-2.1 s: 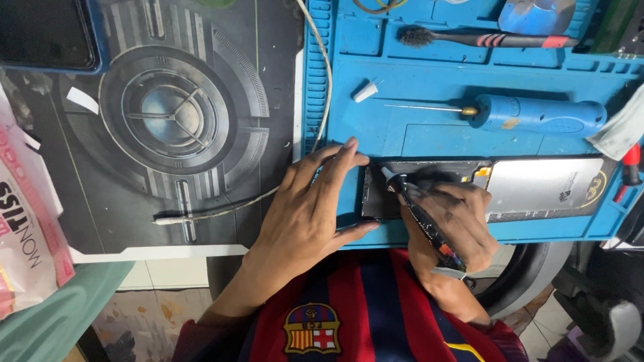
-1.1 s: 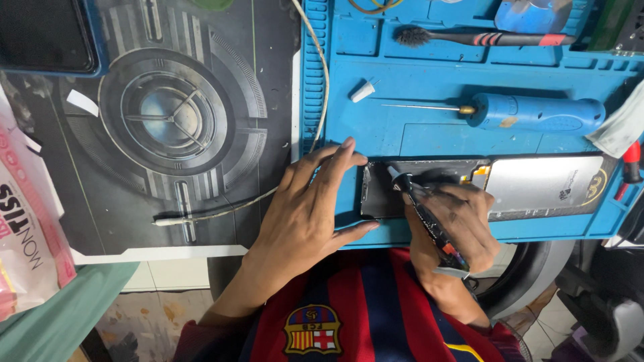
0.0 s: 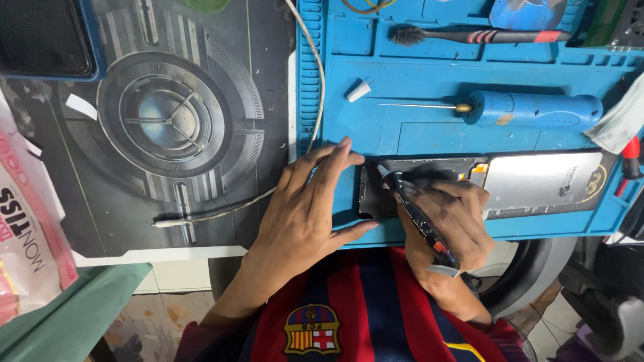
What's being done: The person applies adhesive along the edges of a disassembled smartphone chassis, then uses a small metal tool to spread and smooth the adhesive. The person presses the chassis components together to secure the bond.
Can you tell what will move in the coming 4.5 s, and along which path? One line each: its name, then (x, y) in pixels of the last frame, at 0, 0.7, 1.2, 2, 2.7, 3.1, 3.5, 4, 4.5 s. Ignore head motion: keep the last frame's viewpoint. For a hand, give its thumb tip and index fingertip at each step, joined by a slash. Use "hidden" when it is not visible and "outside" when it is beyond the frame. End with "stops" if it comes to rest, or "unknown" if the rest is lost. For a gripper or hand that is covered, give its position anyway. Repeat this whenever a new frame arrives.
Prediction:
black adhesive tube: (421, 220) (429, 222) (430, 222) (435, 221) (439, 222) (440, 223) stops
right hand: (401, 203)/(413, 192) (407, 202)/(420, 194) (413, 206)/(422, 199) (413, 204)/(427, 198) (417, 198)/(430, 197) (417, 200)/(431, 195) (419, 201)/(432, 196) stops

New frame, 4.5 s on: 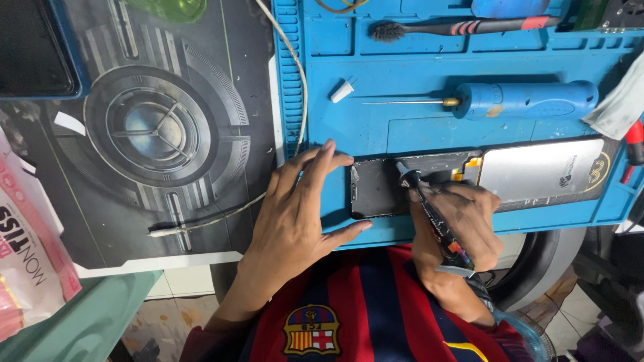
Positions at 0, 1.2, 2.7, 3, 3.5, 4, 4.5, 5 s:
black adhesive tube: (438, 220) (440, 217) (442, 217) (446, 217) (447, 217) (456, 217) (451, 217) (458, 217)
right hand: (416, 197)/(426, 191) (420, 203)/(431, 189) (419, 199)/(432, 194) (422, 197)/(436, 191) (423, 194)/(437, 190) (429, 189)/(444, 188) (428, 193)/(440, 192) (435, 192)/(448, 191)

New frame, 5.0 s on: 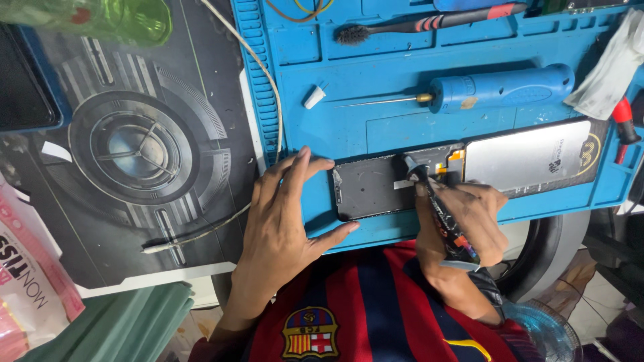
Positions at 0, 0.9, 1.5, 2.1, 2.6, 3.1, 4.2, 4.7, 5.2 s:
black adhesive tube: (445, 214) (444, 213) (451, 211) (458, 209) (455, 207) (463, 207) (455, 208) stops
right hand: (422, 190)/(433, 188) (423, 191)/(434, 187) (429, 190)/(441, 189) (436, 183)/(448, 181) (430, 182)/(443, 180) (439, 181)/(453, 177) (429, 187)/(442, 184) stops

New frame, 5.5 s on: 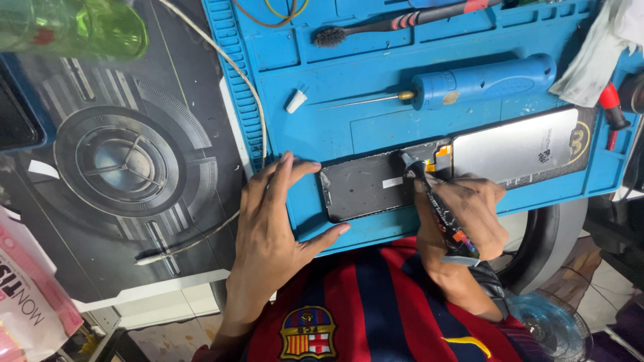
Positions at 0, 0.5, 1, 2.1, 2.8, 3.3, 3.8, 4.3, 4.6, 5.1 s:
black adhesive tube: (445, 210) (451, 210) (451, 210) (461, 209) (462, 209) (465, 208) (469, 209) (473, 207) (467, 208) (473, 208)
right hand: (419, 188)/(432, 185) (428, 186)/(439, 182) (431, 190)/(442, 183) (435, 183)/(447, 181) (434, 183)/(449, 183) (438, 182)/(450, 183) (441, 181)/(455, 182) (445, 177)/(457, 178) (441, 183)/(453, 181) (442, 177)/(456, 178)

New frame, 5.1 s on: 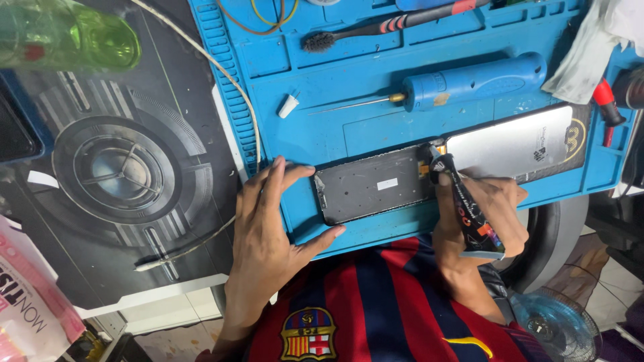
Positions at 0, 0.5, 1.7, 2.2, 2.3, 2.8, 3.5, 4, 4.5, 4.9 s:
black adhesive tube: (469, 206) (467, 206) (470, 205) (476, 205) (481, 206) (533, 225) outside outside outside outside
left hand: (340, 228)/(278, 160) (340, 228)/(276, 159) (339, 227)/(275, 160) (339, 227)/(277, 158) (339, 227)/(277, 159) (341, 226)/(274, 159) (214, 254)/(237, 254) (389, 217)/(386, 211) (369, 189)/(360, 182) (205, 240)/(153, 259)
right hand: (438, 176)/(452, 176) (438, 181)/(452, 180) (443, 176)/(454, 179) (448, 175)/(457, 179) (451, 173)/(459, 177) (510, 187)/(517, 185) outside outside outside outside

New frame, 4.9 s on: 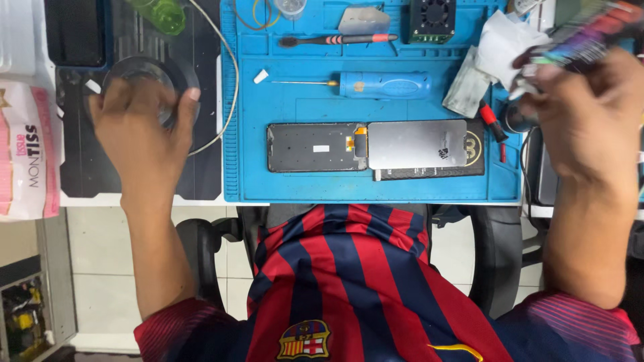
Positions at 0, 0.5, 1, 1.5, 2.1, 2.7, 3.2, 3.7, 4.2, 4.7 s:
black adhesive tube: (579, 42) (424, 52) (424, 44) stops
left hand: (187, 94)/(155, 78) (193, 83)/(188, 87) (227, 98)/(224, 99) (239, 109)/(235, 104) (289, 134)/(283, 115) (311, 142)/(316, 133) stops
right hand: (542, 75)/(543, 64) (449, 66)/(457, 44) outside unknown

